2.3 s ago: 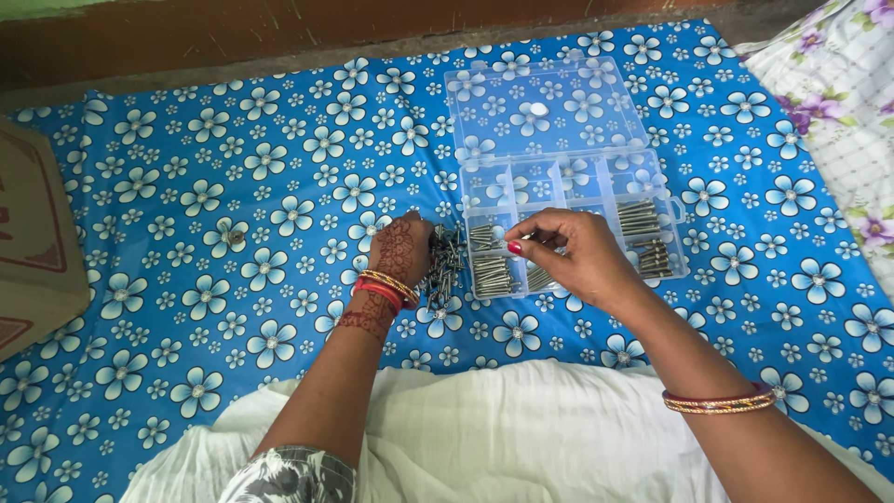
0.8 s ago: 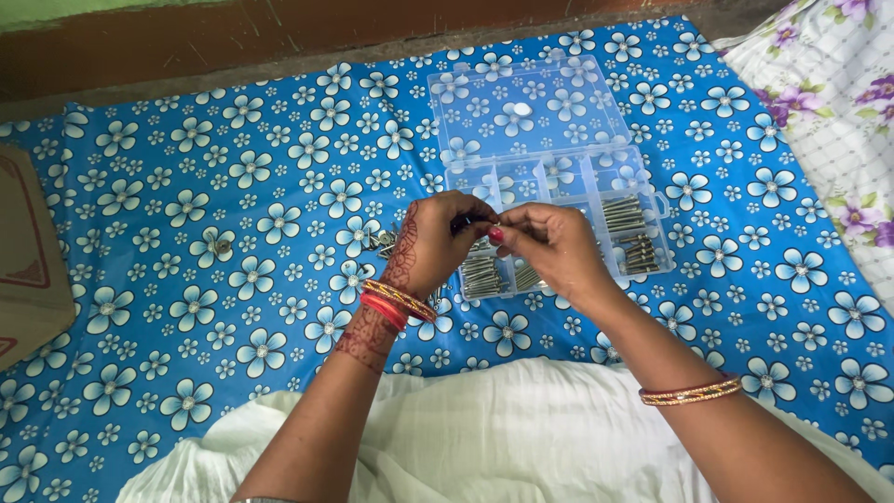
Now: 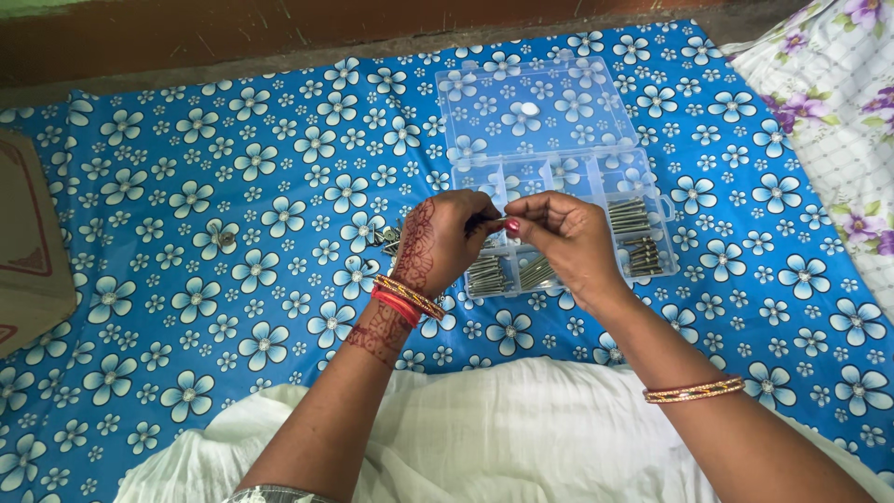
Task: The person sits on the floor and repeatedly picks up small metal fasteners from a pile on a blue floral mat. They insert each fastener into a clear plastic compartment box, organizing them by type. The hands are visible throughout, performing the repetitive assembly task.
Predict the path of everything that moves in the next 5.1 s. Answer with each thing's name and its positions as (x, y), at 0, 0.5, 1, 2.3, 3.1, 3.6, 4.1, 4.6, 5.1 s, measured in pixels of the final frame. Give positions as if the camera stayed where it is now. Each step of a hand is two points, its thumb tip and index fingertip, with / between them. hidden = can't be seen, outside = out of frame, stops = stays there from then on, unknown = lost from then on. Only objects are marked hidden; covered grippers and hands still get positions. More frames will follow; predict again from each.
small metal screw: (499, 222) (500, 220) (500, 220) (501, 207) (501, 208) (540, 195) hidden hidden hidden
left hand: (494, 222)/(490, 217) (498, 223)/(490, 219) (501, 225)/(493, 221) (491, 213)/(499, 201) (496, 215)/(496, 206) (490, 211)/(484, 205) (425, 211)/(420, 198) (406, 223)/(414, 206) (406, 250)/(430, 225)
right hand: (514, 222)/(509, 211) (515, 224)/(509, 209) (514, 221)/(505, 213) (514, 216)/(511, 201) (516, 216)/(509, 198) (547, 205)/(544, 187) (592, 227)/(592, 219) (614, 219)/(599, 215) (616, 233)/(581, 215)

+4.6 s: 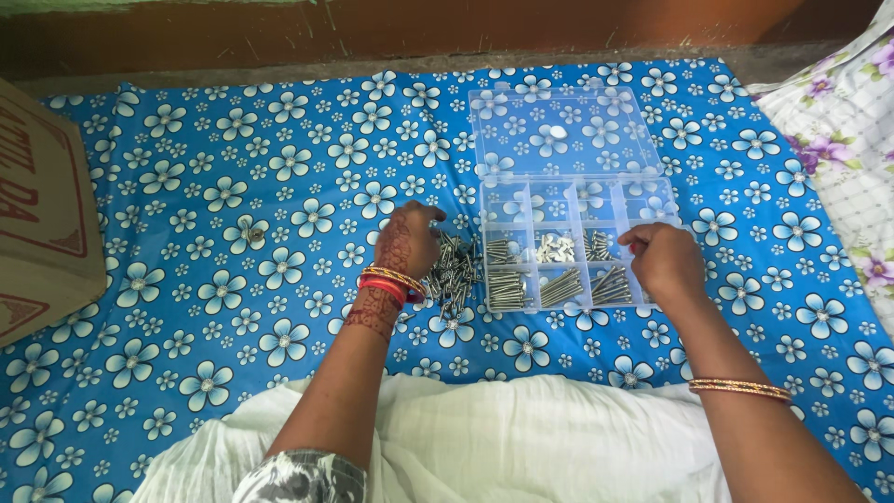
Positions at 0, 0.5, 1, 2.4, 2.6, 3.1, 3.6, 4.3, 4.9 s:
small metal screw: hidden hidden hidden hidden hidden hidden hidden (477, 238) (520, 239)
left hand: (433, 233)/(442, 217) (430, 260)/(456, 237) (486, 286)/(474, 229) (391, 226)/(375, 227) (430, 271)/(408, 241) (431, 282)/(440, 270) (434, 286)/(426, 274) (479, 246)/(466, 236) (513, 248)/(518, 234)
right hand: (637, 245)/(622, 240) (638, 258)/(604, 238) (627, 241)/(601, 221) (578, 242)/(572, 231) (576, 243)/(570, 230) (573, 241)/(568, 230) (572, 240)/(566, 228) (511, 262)/(498, 246) (533, 237)/(526, 241)

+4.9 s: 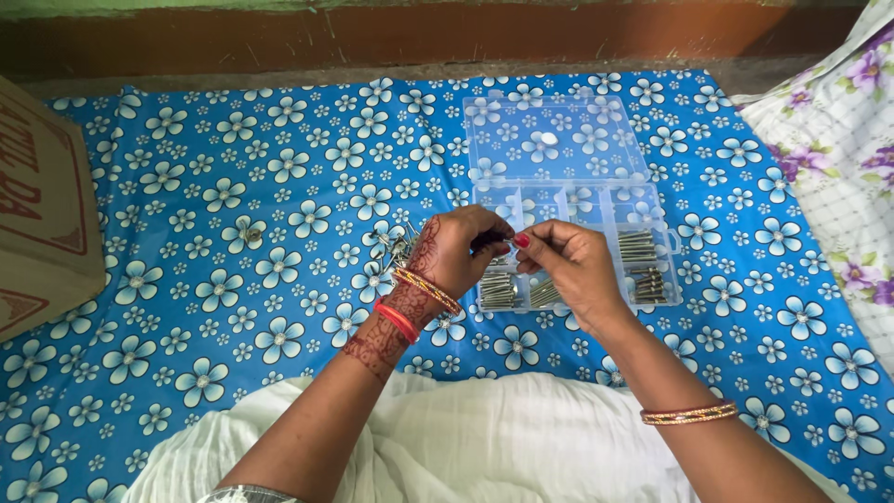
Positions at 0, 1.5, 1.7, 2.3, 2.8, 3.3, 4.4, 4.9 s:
left hand: (503, 249)/(507, 235) (506, 239)/(510, 225) (508, 237)/(507, 224) (507, 238)/(506, 223) (505, 241)/(506, 226) (503, 241)/(501, 232) (481, 237)/(474, 233) (467, 233)/(460, 230)
right hand: (522, 239)/(516, 242) (527, 233)/(515, 238) (523, 238)/(515, 235) (525, 238)/(519, 231) (521, 242)/(516, 233) (516, 250)/(514, 239) (594, 240)/(595, 237) (612, 248)/(586, 239)

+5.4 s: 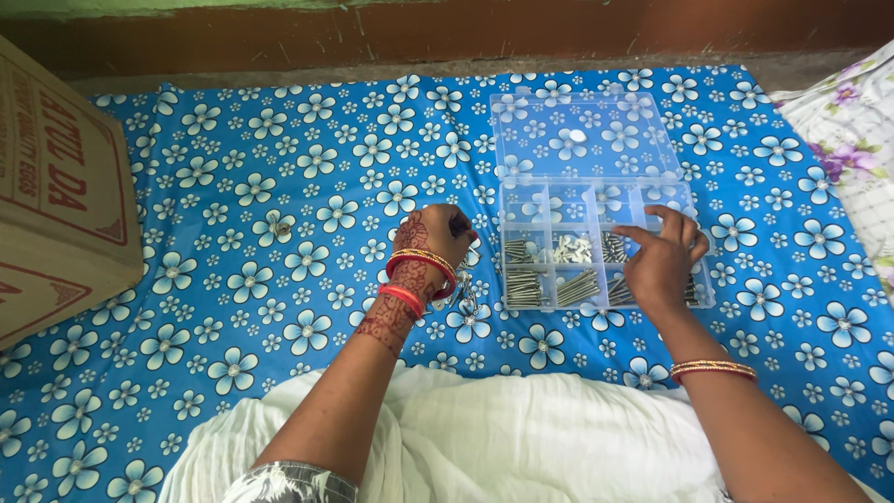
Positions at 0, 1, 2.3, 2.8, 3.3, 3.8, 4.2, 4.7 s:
left hand: (475, 239)/(465, 234) (427, 264)/(421, 230) (517, 259)/(507, 252) (538, 265)/(544, 262) (539, 262)/(545, 251) (548, 258)/(547, 253) stops
right hand: (643, 254)/(615, 239) (609, 274)/(595, 260) (574, 262)/(561, 249) (558, 266)/(548, 267) (561, 264)/(554, 255) (563, 260)/(558, 256) (561, 264)/(556, 253) (561, 268)/(559, 255)

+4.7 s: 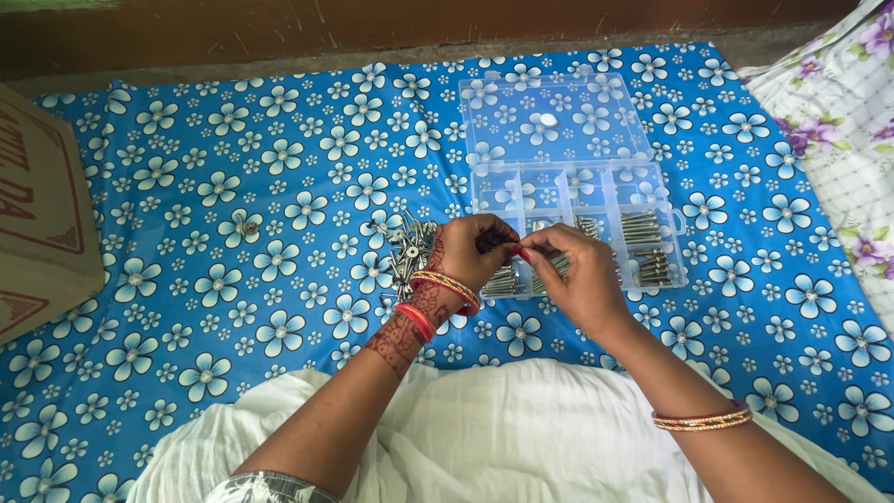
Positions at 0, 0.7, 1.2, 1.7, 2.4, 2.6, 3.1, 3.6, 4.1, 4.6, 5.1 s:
left hand: (516, 246)/(513, 240) (508, 230)/(504, 219) (503, 226)/(497, 218) (502, 228)/(496, 222) (418, 283)/(403, 233) (425, 294)/(401, 238) (404, 241)/(409, 220) (411, 254)/(408, 238) (413, 237)/(419, 228) (417, 233)/(411, 223) (508, 230)/(512, 220)
right hand: (529, 254)/(527, 242) (598, 228)/(602, 223) (579, 220)/(584, 214) (579, 220)/(587, 219) (602, 207)/(603, 201) (590, 235)/(586, 228) (578, 228)/(572, 219) (571, 231)/(563, 224) (564, 235)/(557, 230) (558, 237)/(550, 233) (539, 240)/(528, 223)

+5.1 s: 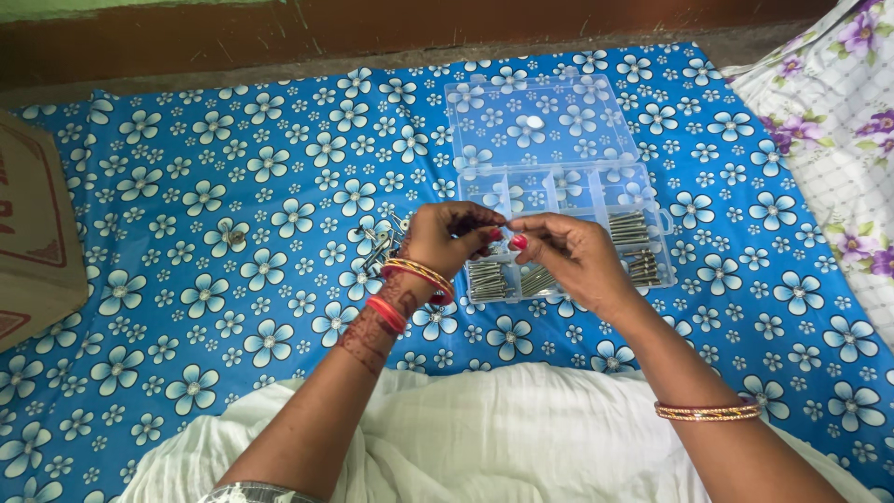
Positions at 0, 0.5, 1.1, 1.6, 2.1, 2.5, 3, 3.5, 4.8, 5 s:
left hand: (494, 235)/(498, 224) (507, 239)/(508, 223) (512, 241)/(506, 229) (510, 243)/(505, 229) (510, 243)/(502, 229) (509, 244)/(503, 230) (495, 230)/(490, 216) (486, 229)/(481, 219) (429, 278)/(408, 233) (416, 260)/(417, 236)
right hand: (524, 245)/(513, 227) (523, 244)/(518, 236) (526, 237)/(520, 233) (524, 239)/(516, 236) (523, 238)/(517, 236) (518, 246)/(513, 238) (600, 223)/(600, 212) (603, 234)/(601, 230) (573, 248)/(565, 232) (551, 262)/(550, 244)

